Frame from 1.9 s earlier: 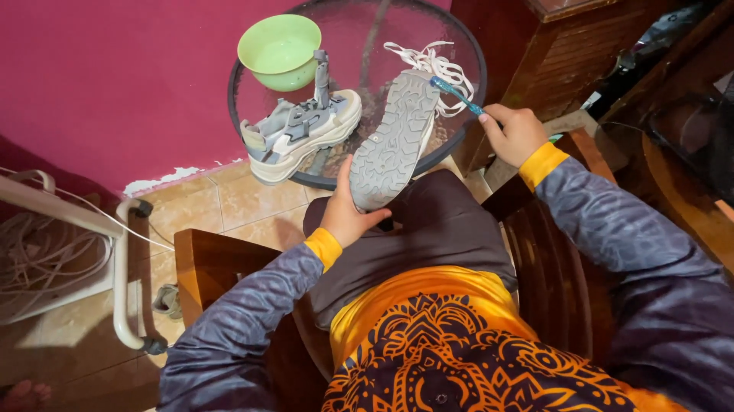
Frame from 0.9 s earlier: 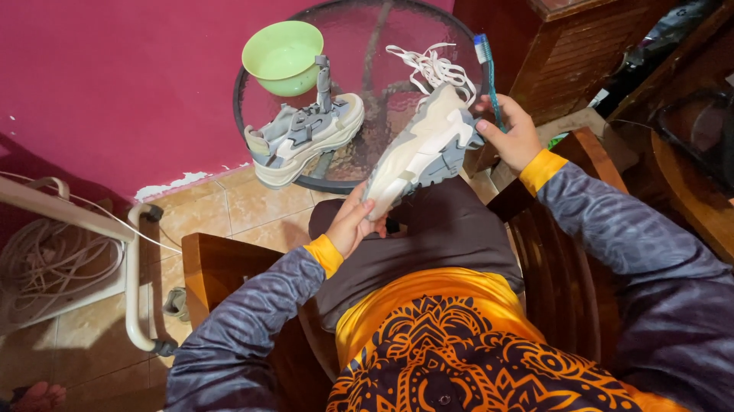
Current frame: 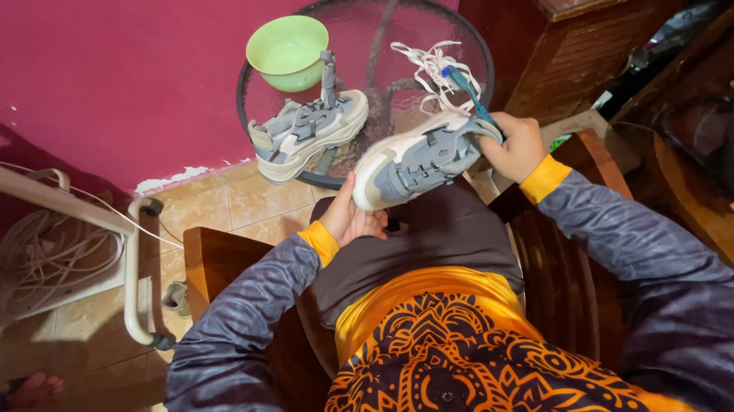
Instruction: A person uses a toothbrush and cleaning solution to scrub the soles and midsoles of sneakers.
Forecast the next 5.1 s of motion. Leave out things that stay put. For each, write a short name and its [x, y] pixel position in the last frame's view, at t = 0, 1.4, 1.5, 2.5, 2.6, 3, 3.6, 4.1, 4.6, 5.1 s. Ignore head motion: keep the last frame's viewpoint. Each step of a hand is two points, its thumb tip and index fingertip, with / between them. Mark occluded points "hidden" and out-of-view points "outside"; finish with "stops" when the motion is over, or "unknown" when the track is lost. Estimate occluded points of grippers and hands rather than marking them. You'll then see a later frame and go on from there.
grey and white sneaker: [422, 160] [393, 139] [393, 138] [409, 138] [407, 140] [440, 140] [399, 73] [381, 69] [318, 54] [318, 54]
blue toothbrush: [473, 96] [422, 76] [421, 74] [392, 112] [390, 110] [428, 98] [418, 31] [406, 49] [380, 26] [309, 75]
left hand: [348, 173]/[390, 201] [351, 174]/[324, 148] [354, 176]/[323, 148] [356, 182]/[332, 150] [356, 183]/[332, 150] [357, 183]/[356, 153] [293, 161]/[260, 116] [304, 161]/[276, 144] [313, 146]/[300, 137] [329, 172]/[332, 132]
right hand: [481, 136]/[480, 126] [439, 92]/[443, 104] [440, 87]/[452, 103] [417, 123]/[434, 115] [417, 119]/[431, 117] [468, 120]/[476, 123] [430, 68]/[439, 74] [420, 72]/[441, 84] [372, 55]/[370, 54] [318, 110]/[328, 105]

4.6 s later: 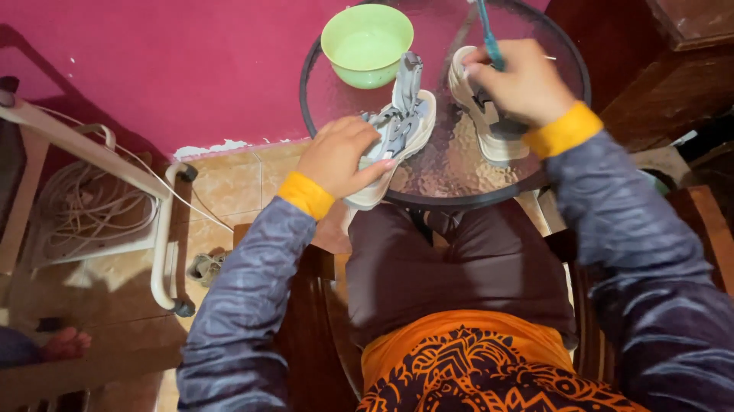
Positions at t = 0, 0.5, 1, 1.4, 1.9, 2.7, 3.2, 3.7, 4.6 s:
grey and white sneaker: [392, 137] [383, 141] [390, 152] [387, 143] [395, 142] [391, 150] [385, 137] [385, 133] [374, 134]
blue toothbrush: [487, 34] [394, 78] [366, 122] [386, 104] [384, 83] [381, 111] [382, 31] [386, 39] [398, 42]
left hand: [392, 162]/[375, 147] [398, 189]/[407, 144] [393, 179]/[398, 152] [387, 181]/[405, 146] [387, 185]/[402, 146] [388, 169]/[373, 142] [381, 181]/[350, 140] [381, 173]/[353, 142] [352, 151]/[344, 143]
right hand: [470, 66]/[467, 64] [396, 119]/[408, 115] [385, 137]/[394, 139] [413, 124]/[409, 127] [412, 106]/[396, 114] [411, 129]/[392, 134] [442, 40]/[434, 44] [408, 14]/[409, 22] [423, 11]/[425, 17]

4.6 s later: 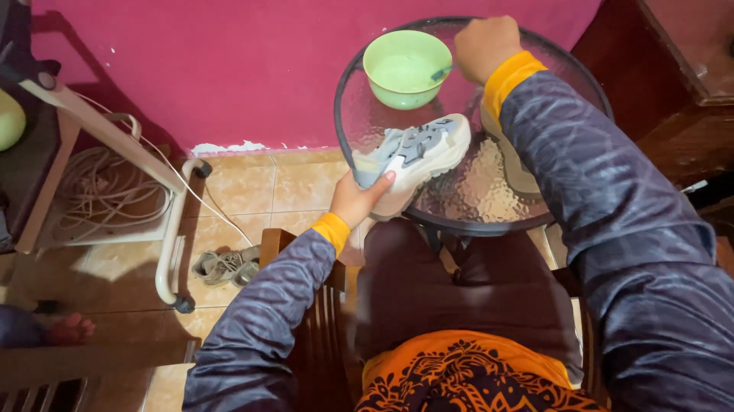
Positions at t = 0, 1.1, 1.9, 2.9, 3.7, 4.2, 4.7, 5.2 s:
grey and white sneaker: [413, 159] [408, 161] [432, 179] [444, 187] [449, 191] [450, 186] [452, 198] [450, 198]
blue toothbrush: [440, 73] [443, 61] [420, 204] [434, 212] [455, 207] [457, 213] [451, 227] [447, 221]
left hand: [391, 174]/[381, 164] [373, 165]/[375, 166] [398, 181]/[379, 178] [409, 195]/[399, 182] [411, 198]/[406, 174] [409, 200]/[400, 192] [415, 207]/[406, 201] [406, 198]/[402, 193]
right hand: [469, 48]/[469, 53] [471, 68]/[467, 79] [442, 226]/[438, 216] [462, 236]/[461, 222] [476, 231]/[475, 220] [482, 239]/[471, 229] [473, 251]/[471, 249] [473, 244]/[471, 245]

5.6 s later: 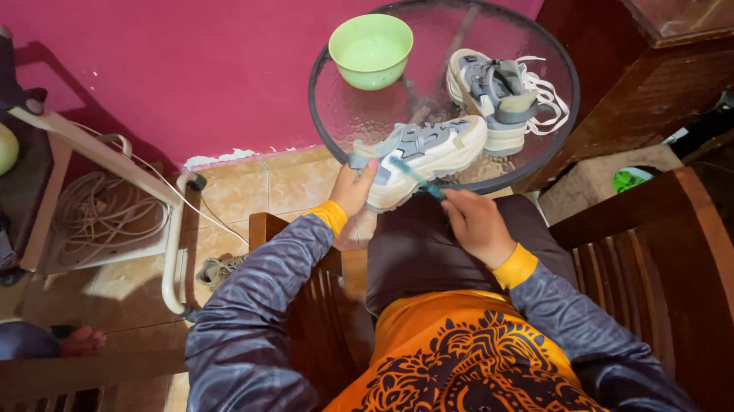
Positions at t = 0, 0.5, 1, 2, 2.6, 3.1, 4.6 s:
left hand: [376, 159]/[375, 150] [379, 161]/[377, 154] [381, 163]/[380, 158] [374, 159]/[378, 163] stops

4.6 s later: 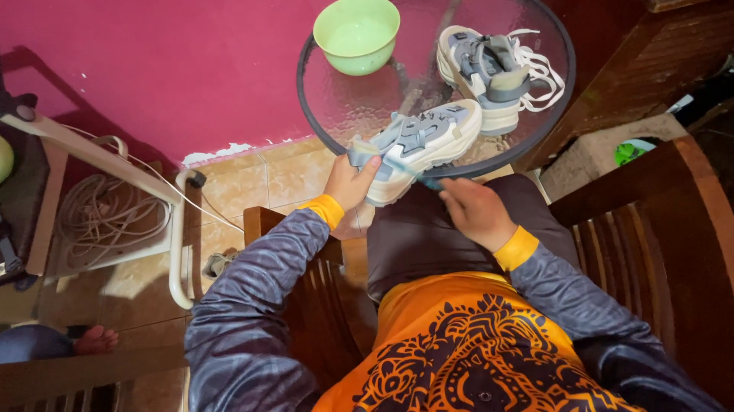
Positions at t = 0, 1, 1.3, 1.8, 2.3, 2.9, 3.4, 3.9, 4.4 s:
grey and white sneaker: [417, 145] [449, 159] [452, 163] [454, 166] [459, 172] stops
blue toothbrush: [413, 173] [451, 181] [455, 192] [458, 181] [466, 166] [466, 175] [456, 191] [454, 194] [460, 186]
left hand: [378, 155]/[375, 154] [407, 173]/[404, 173] [408, 174]/[404, 173] [416, 176]/[405, 169] [422, 188]/[413, 153] [413, 181]/[413, 156] [413, 182]/[412, 158] [417, 184]/[414, 160] [419, 186]/[421, 157]
right hand: [441, 195]/[440, 188] [491, 195]/[485, 185] [489, 201]/[480, 191] [497, 196]/[490, 183] [509, 178]/[498, 167] [512, 193]/[496, 177] [505, 200]/[486, 188] [509, 205]/[487, 194] [515, 199]/[492, 188]

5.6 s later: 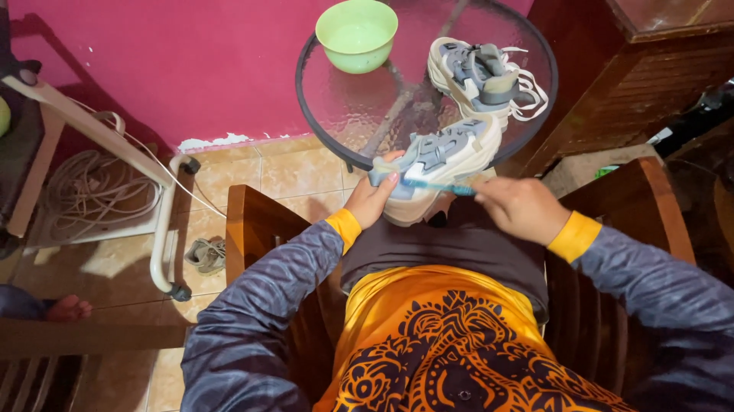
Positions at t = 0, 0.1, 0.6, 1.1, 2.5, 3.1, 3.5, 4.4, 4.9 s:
blue toothbrush: [439, 187] [450, 167] [446, 174] [442, 182] [437, 186] [446, 172] [435, 190] [441, 181] [438, 188]
right hand: [478, 199]/[472, 190] [488, 185]/[479, 176] [481, 190]/[474, 179] [482, 195]/[474, 182] [478, 200]/[471, 190] [483, 191]/[478, 178] [474, 206]/[473, 196] [479, 196]/[471, 184] [478, 203]/[472, 191]

